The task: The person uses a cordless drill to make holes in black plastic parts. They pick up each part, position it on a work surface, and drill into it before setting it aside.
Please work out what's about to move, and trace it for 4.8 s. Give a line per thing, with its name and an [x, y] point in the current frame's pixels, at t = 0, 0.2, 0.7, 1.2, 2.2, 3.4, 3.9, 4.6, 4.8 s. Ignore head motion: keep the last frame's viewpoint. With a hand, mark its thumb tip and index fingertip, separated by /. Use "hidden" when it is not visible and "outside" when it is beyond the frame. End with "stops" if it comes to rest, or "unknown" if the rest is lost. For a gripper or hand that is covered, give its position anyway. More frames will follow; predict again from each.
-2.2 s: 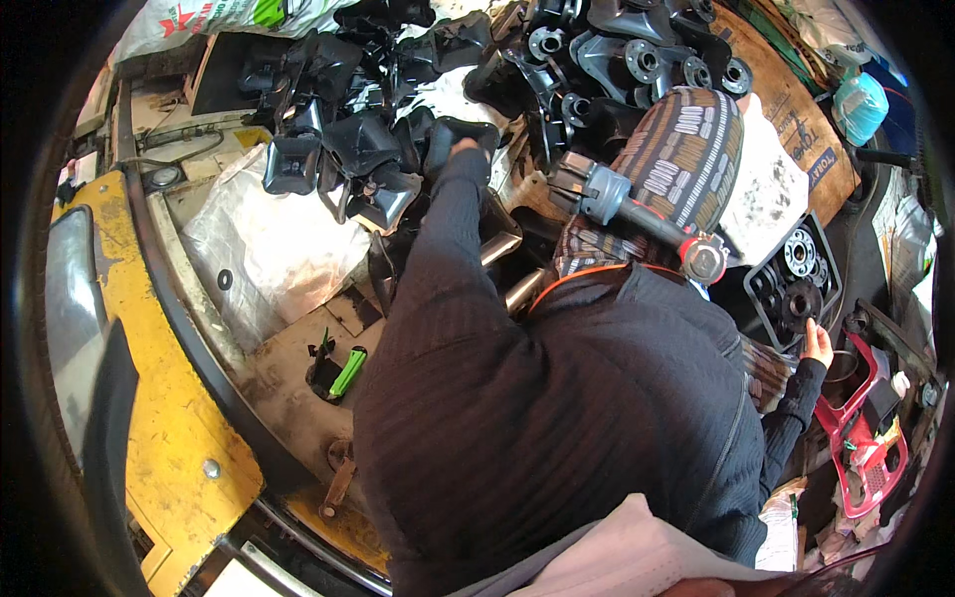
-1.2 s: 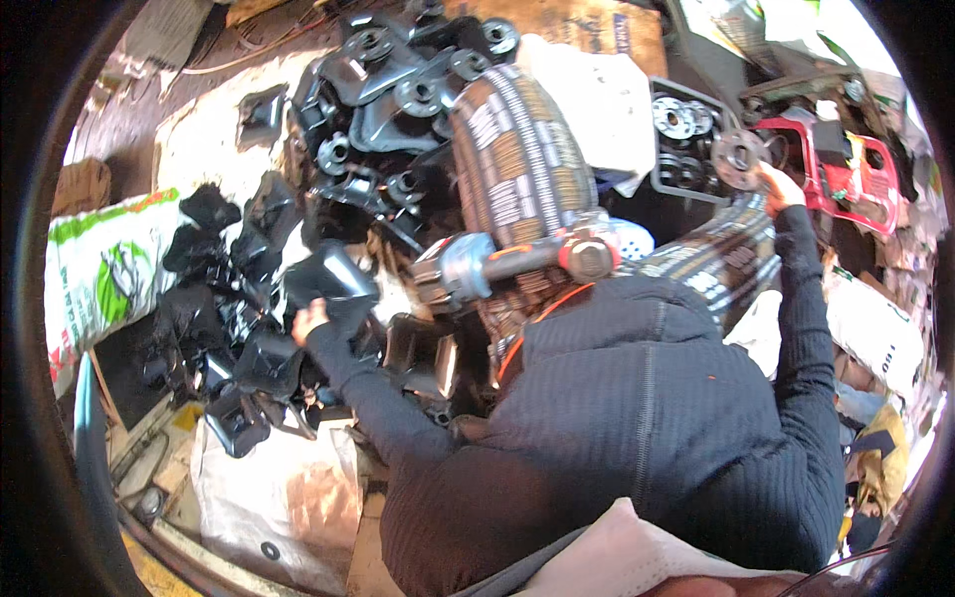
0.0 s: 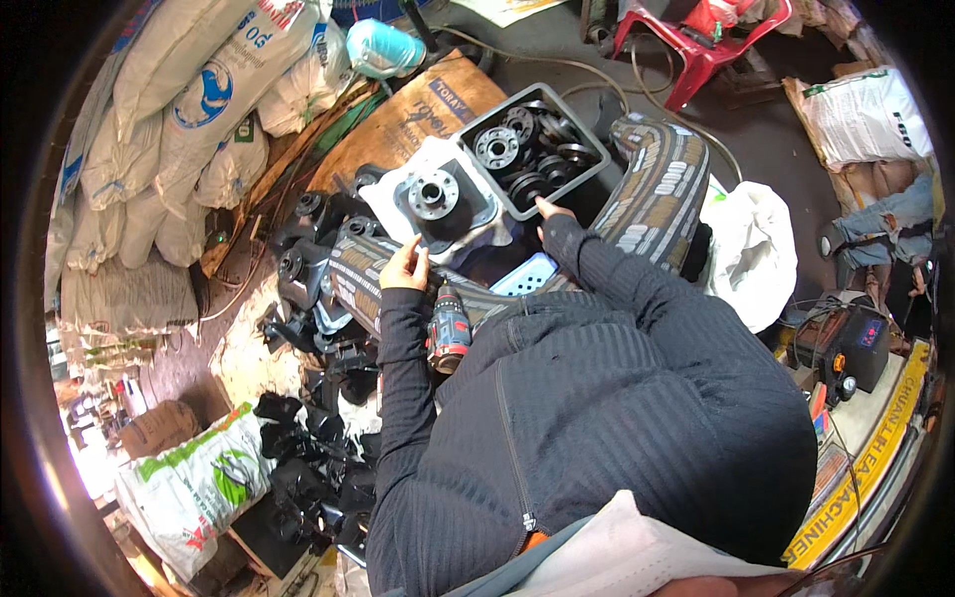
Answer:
gray bin of flange discs: [533, 152] [531, 152] [542, 140] [537, 138] [662, 72] [582, 191] [601, 194] [632, 198] [646, 181]
small black box of screws: hidden hidden hidden hidden [656, 239] [657, 227] [644, 283] hidden hidden
left hand: [426, 251]/[417, 236] [429, 252]/[424, 238] [433, 235]/[430, 226] [458, 147]/[447, 143] outside [531, 166]/[523, 146] [566, 150]/[569, 144] [419, 90]/[408, 87] [383, 205]/[364, 214]
right hand: [536, 195]/[535, 207] [547, 192]/[557, 200] [579, 159]/[590, 168] [573, 149]/[575, 157] [758, 55]/[746, 47] [644, 254]/[649, 269] [640, 312]/[647, 323] [679, 206]/[677, 193] [539, 127]/[516, 99]

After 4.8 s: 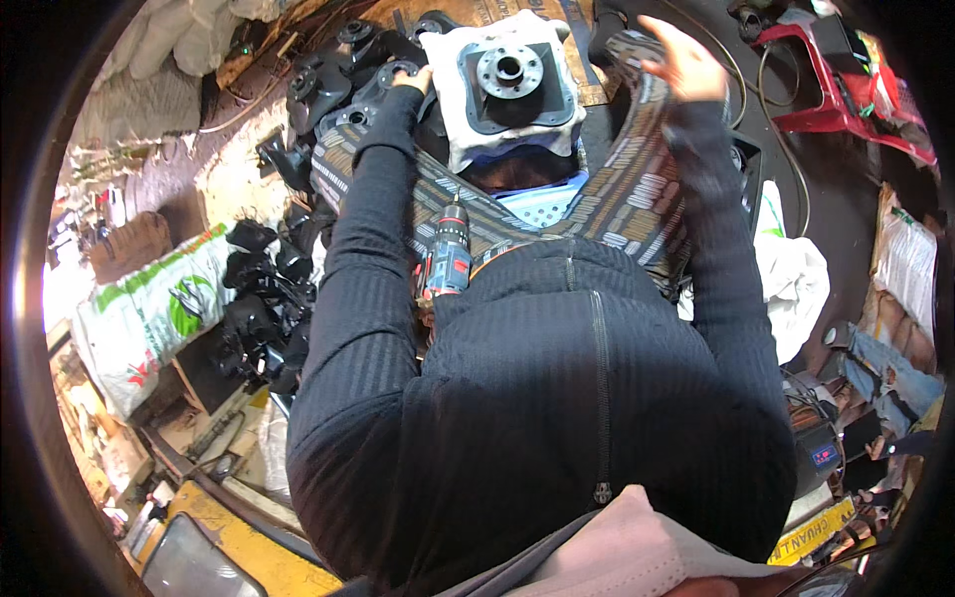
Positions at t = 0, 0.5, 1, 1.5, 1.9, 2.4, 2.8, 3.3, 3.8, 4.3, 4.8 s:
black plastic horn-shaped part: [515, 90] [560, 106] [535, 111] [535, 111] [535, 111] [535, 111] [535, 111] [536, 113] [535, 111] [534, 104] [534, 113]
round flange disc with holes: [509, 70] [562, 85] [535, 102] [535, 102] [535, 102] [535, 102] [535, 102] [537, 111] [531, 114] [524, 109] [520, 101]
blue and red cordless drill: [446, 257] [446, 257] [446, 257] [440, 240] [403, 172] [413, 126] [414, 137] [426, 113] [451, 104] [444, 100] [455, 75]
white cloth-covered work block: [501, 90] [537, 108] [515, 97] stops
left hand: [449, 58]/[423, 59] [499, 116]/[472, 106] [432, 151]/[413, 123] [442, 257]/[431, 210] [436, 207]/[436, 177] [437, 190]/[432, 147] [431, 195]/[435, 156] [444, 168]/[435, 137] [455, 159]/[440, 115] [450, 147]/[426, 112] [452, 120]/[438, 99]
right hand: [667, 70]/[663, 30] [583, 78]/[608, 90] [610, 71]/[607, 74] [577, 106]/[562, 103] [556, 117]/[537, 111] [558, 119]/[538, 120] [547, 122]/[528, 135] [574, 105]/[573, 117] [548, 100]/[554, 113] [538, 93]/[547, 106] [528, 83]/[538, 99]

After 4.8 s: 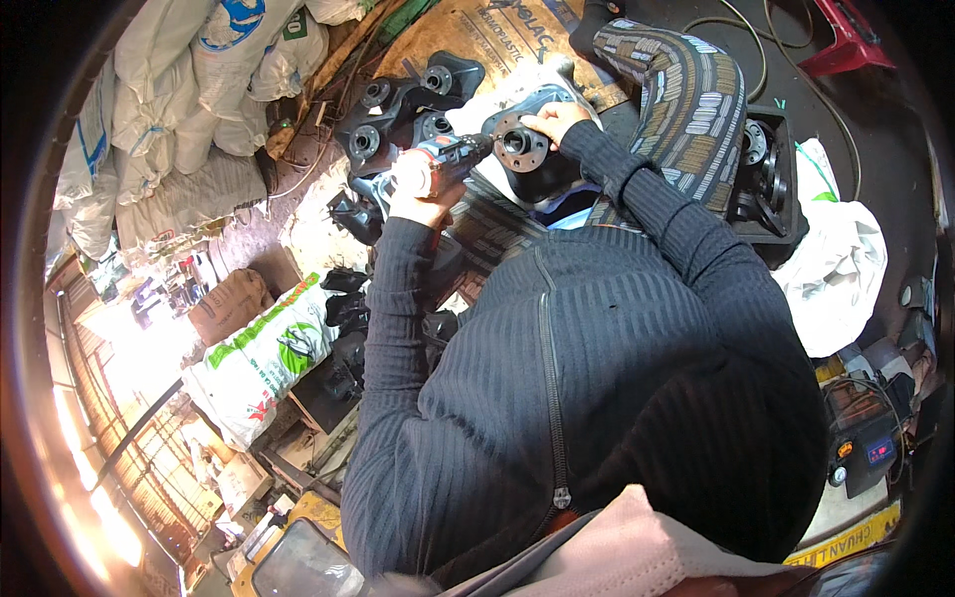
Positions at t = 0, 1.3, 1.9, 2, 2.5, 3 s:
blue and red cordless drill: [440, 164] [462, 159] [446, 173] [454, 190] [473, 214] [472, 216]
left hand: [461, 189]/[445, 170] [476, 189]/[467, 156] [467, 205]/[461, 175] [478, 220]/[468, 188] [492, 252]/[488, 214] [483, 253]/[485, 217]
right hand: [520, 121]/[538, 130] [538, 137]/[556, 141] [567, 120]/[561, 112] [569, 143]/[557, 120] [563, 189]/[542, 143] [575, 197]/[521, 173]

